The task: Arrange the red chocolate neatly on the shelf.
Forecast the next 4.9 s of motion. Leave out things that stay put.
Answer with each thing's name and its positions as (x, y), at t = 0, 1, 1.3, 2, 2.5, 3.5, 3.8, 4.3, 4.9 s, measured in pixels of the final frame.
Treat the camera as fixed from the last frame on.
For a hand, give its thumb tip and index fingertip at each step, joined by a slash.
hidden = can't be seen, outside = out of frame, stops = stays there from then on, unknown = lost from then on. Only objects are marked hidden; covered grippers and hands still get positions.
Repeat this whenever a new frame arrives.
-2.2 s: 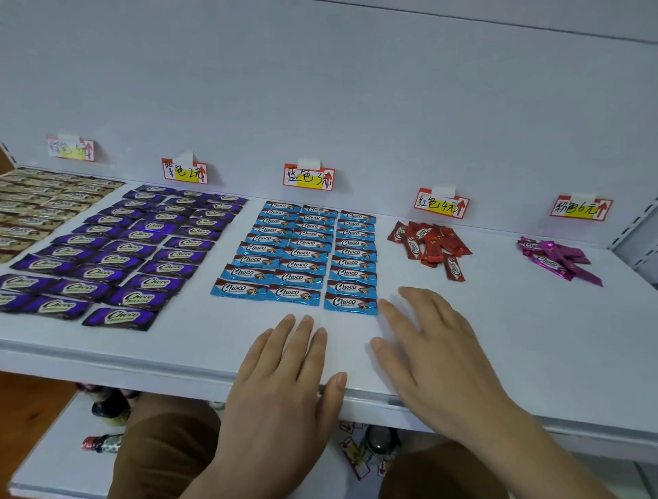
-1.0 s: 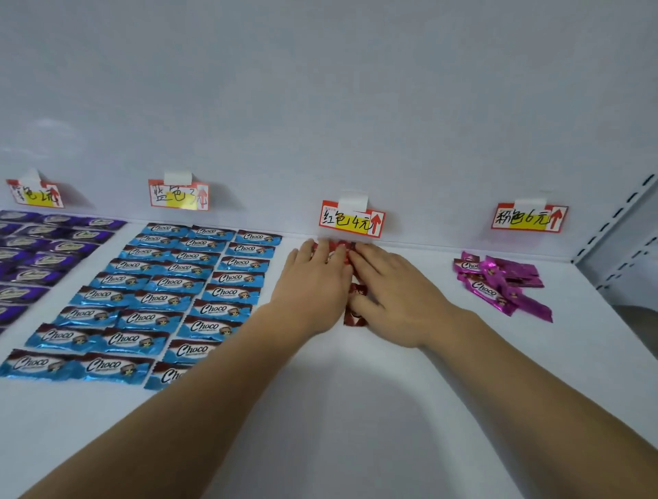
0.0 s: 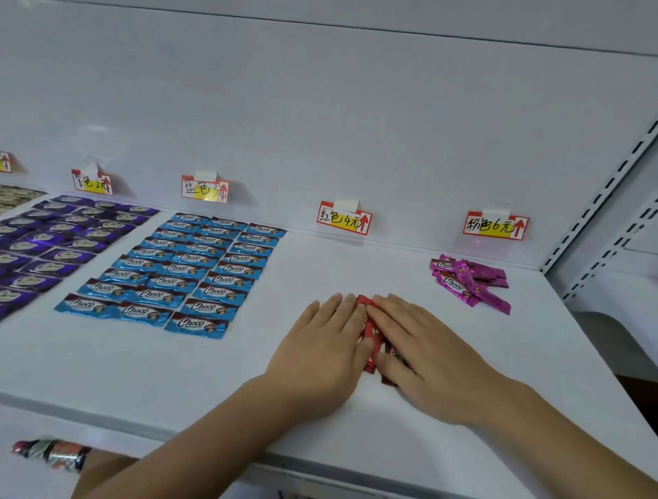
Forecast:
pile of red chocolate packets: (373, 337) (389, 348) stops
red chocolate packet: hidden (354, 326) (347, 335) (346, 311) (335, 302) (322, 250) (319, 242) stops
red chocolate packet: hidden (413, 334) (420, 346) (393, 303) (395, 291) (362, 257) (356, 247) stops
left hand: (368, 337)/(365, 298) (358, 339)/(348, 330) (356, 342)/(343, 342) (333, 296)/(341, 290) (330, 299)/(331, 289) (332, 269)/(322, 254) (332, 262)/(318, 246) (332, 259)/(320, 239) (330, 262)/(323, 250)
right hand: (377, 352)/(368, 303) (425, 347)/(417, 321) (432, 361)/(423, 349) (419, 303)/(410, 290) (398, 281)/(396, 285) (358, 276)/(361, 258) (342, 267)/(355, 252) (341, 263)/(350, 244) (360, 262)/(365, 256)

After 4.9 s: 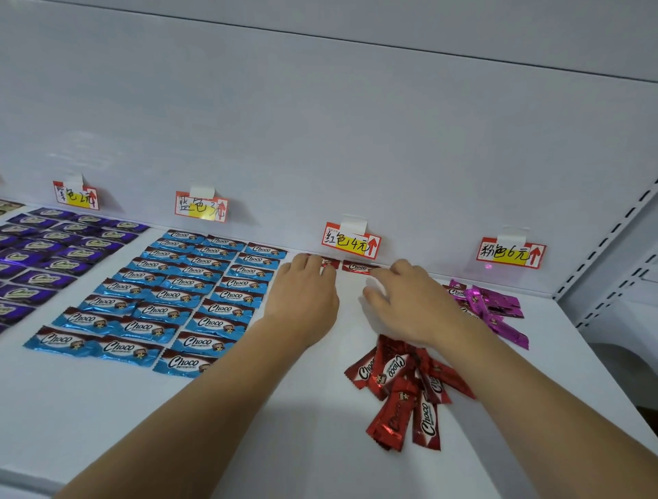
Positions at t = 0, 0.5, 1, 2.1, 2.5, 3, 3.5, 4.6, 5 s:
red chocolate packet: (362, 369) (364, 367) (358, 342) (329, 308) (335, 309) (325, 294) (320, 278) (321, 273) (317, 272)
red chocolate packet: (393, 369) (388, 365) (404, 337) (395, 299) (387, 298) (375, 292) (359, 279) stops
red chocolate packet: hidden hidden (386, 339) (376, 334) (376, 334) (376, 334) (376, 334) (376, 334) (391, 325)
left hand: (336, 287)/(327, 273) (373, 368)/(360, 356) (377, 343)/(363, 331) (320, 300)/(319, 287) (329, 311)/(331, 297) (338, 314)/(324, 294) (336, 300)/(323, 274) (338, 295)/(321, 270) (385, 344)/(385, 337)
right hand: (368, 288)/(372, 280) (391, 358)/(389, 342) (421, 322)/(408, 317) (396, 302)/(397, 317) (391, 315)/(382, 301) (374, 315)/(372, 299) (354, 303)/(356, 279) (368, 290)/(371, 268) (414, 352)/(413, 331)

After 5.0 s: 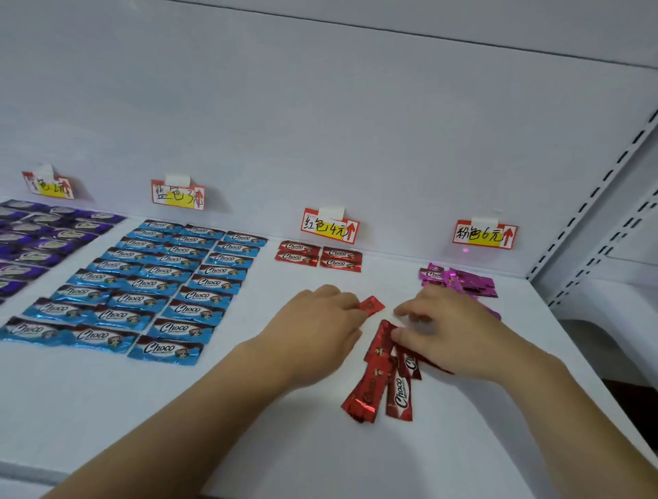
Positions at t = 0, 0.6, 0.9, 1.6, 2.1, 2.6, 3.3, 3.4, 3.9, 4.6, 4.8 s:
red chocolate packet: (368, 307) (345, 309) (337, 318) (331, 315) (332, 309) (305, 298) (295, 273) stops
red chocolate packet: (381, 343) (380, 334) (384, 305) (377, 314) (368, 304) (358, 296) (338, 276) stops
red chocolate packet: hidden hidden (419, 358) (419, 358) (419, 358) (419, 358) (419, 358) (419, 358) (419, 358) (419, 358) (408, 346)
left hand: (362, 325)/(363, 319) (333, 300)/(349, 285) (327, 305)/(337, 286) (323, 303)/(334, 290) (328, 313)/(332, 295) (314, 317)/(307, 293) (309, 294)/(297, 281) (310, 292)/(299, 279) (312, 291)/(301, 273) (354, 315)/(336, 319) (394, 398)/(367, 365)
right hand: (390, 332)/(391, 313) (381, 344)/(368, 322) (384, 312)/(389, 307) (390, 305)/(374, 301) (398, 316)/(368, 305) (368, 323)/(355, 302) (327, 301)/(333, 283) (326, 300)/(333, 282) (326, 299)/(335, 283) (387, 305)/(379, 285) (401, 362)/(391, 335)

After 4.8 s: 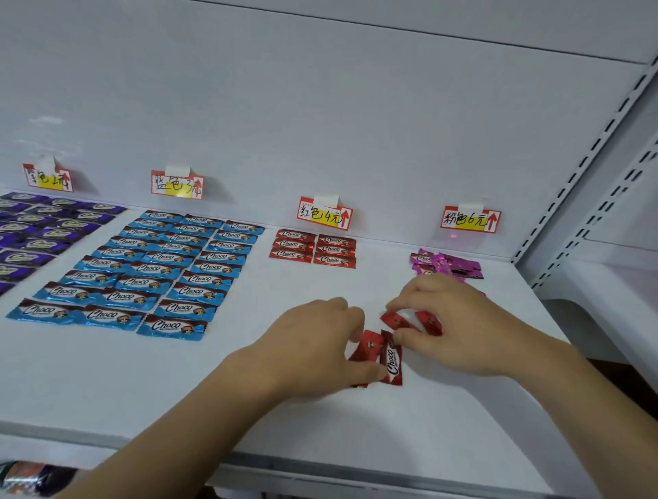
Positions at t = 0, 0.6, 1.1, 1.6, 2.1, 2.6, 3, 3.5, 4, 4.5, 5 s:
red chocolate packet: (367, 350) (321, 317) (299, 306) (304, 308) (294, 275) (291, 268) stops
red chocolate packet: (399, 322) (346, 338) (355, 313) (343, 306) (332, 280) (329, 273) stops
red chocolate packet: (392, 358) (392, 358) (392, 358) (392, 358) (392, 358) (392, 358) (392, 358) (392, 358) (367, 338) (320, 319) (319, 318)
red chocolate packet: hidden hidden hidden hidden hidden hidden hidden hidden (403, 328) (373, 317) (369, 315)
left hand: (386, 367)/(361, 340) (316, 310)/(315, 310) (315, 308)/(305, 285) (310, 313)/(311, 303) (306, 292)/(292, 283) (304, 287)/(295, 274) (304, 286)/(295, 273) (316, 288)/(314, 272) (365, 331)/(364, 320) (308, 326)/(311, 319) (314, 321)/(317, 307)
right hand: (392, 335)/(384, 313) (352, 337)/(344, 328) (362, 294)/(353, 295) (354, 321)/(346, 313) (322, 300)/(332, 287) (314, 293)/(328, 279) (315, 292)/(329, 275) (357, 285)/(363, 274) (400, 341)/(393, 330) (394, 313)/(379, 315) (374, 326)/(373, 333)

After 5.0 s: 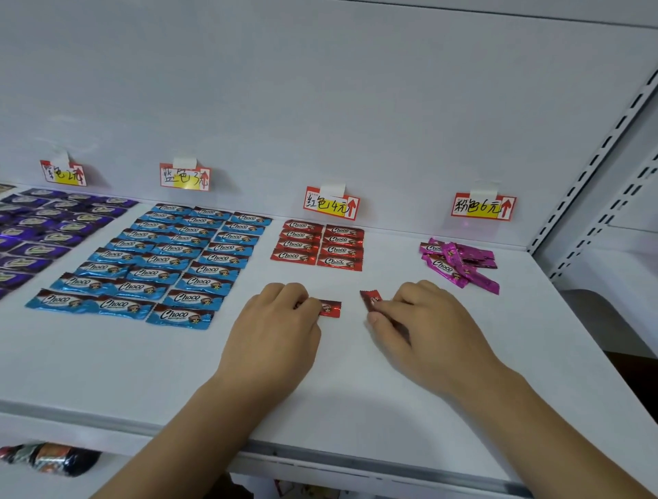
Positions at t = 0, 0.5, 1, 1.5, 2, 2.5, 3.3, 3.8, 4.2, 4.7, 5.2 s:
red chocolate packet: (325, 308) (325, 309) (316, 306) (304, 294) (297, 273) (291, 271) stops
red chocolate packet: (375, 305) (369, 307) (368, 306) (350, 295) (336, 277) (334, 274) (341, 276) stops
red chocolate packet: (447, 322) (447, 322) (447, 322) (447, 322) (447, 322) (447, 322) (438, 317) (413, 322) (392, 324) (337, 308) (283, 283)
left hand: (319, 311)/(323, 297) (307, 332)/(315, 311) (308, 327)/(314, 301) (310, 306)/(305, 291) (305, 293)/(297, 278) (309, 291)/(297, 271) (371, 345)/(363, 303) (365, 339)/(360, 301) (348, 342)/(343, 303) (311, 358)/(302, 310) (293, 380)/(275, 350)
right hand: (380, 316)/(380, 323) (389, 326)/(373, 315) (386, 337)/(376, 321) (342, 328)/(347, 306) (318, 309)/(330, 287) (316, 307)/(330, 284) (441, 329)/(444, 335) (437, 315)/(417, 307) (412, 325)/(397, 322) (350, 333)/(342, 319) (289, 307)/(291, 291)

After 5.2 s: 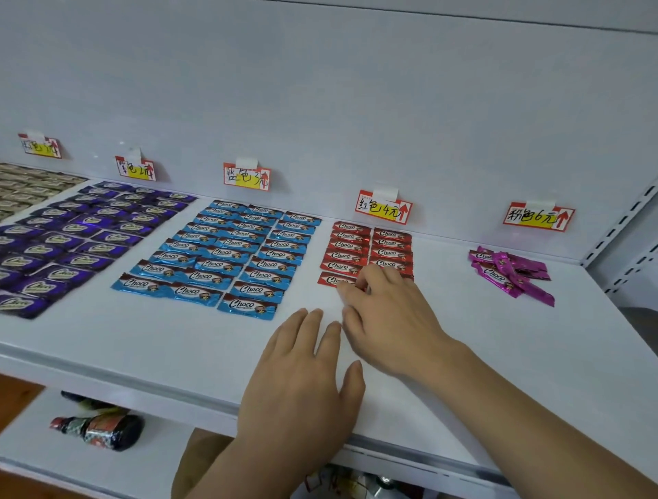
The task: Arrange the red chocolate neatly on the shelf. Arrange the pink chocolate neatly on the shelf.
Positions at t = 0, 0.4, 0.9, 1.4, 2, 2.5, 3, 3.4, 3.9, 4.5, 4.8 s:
pile of pink chocolate packets: (509, 273) (509, 273) (509, 273) (509, 273) (506, 274) (521, 337) (513, 341) stops
pink chocolate packet: hidden hidden hidden hidden hidden hidden (508, 359) (503, 362) (482, 297) (478, 282) (476, 270)
pink chocolate packet: hidden hidden hidden hidden hidden hidden (567, 371) (556, 319) (523, 298) (534, 300) (518, 285)
left hand: (352, 374)/(329, 345) (354, 371)/(328, 342) (351, 377)/(328, 352) (454, 376)/(427, 327) (498, 269)/(485, 255) (507, 343)/(488, 322) (507, 332)/(493, 325) (526, 368)/(513, 346) (483, 291)/(486, 289) (464, 295)/(480, 287) (455, 284)/(477, 257)
right hand: (346, 305)/(344, 289) (344, 305)/(345, 290) (348, 308)/(351, 280) (483, 362)/(477, 320) (502, 284)/(499, 260) (532, 359)/(522, 305) (575, 389)/(555, 362) (569, 319)/(560, 328) (546, 291)/(525, 277) (552, 305)/(524, 295) (539, 293)/(518, 271)

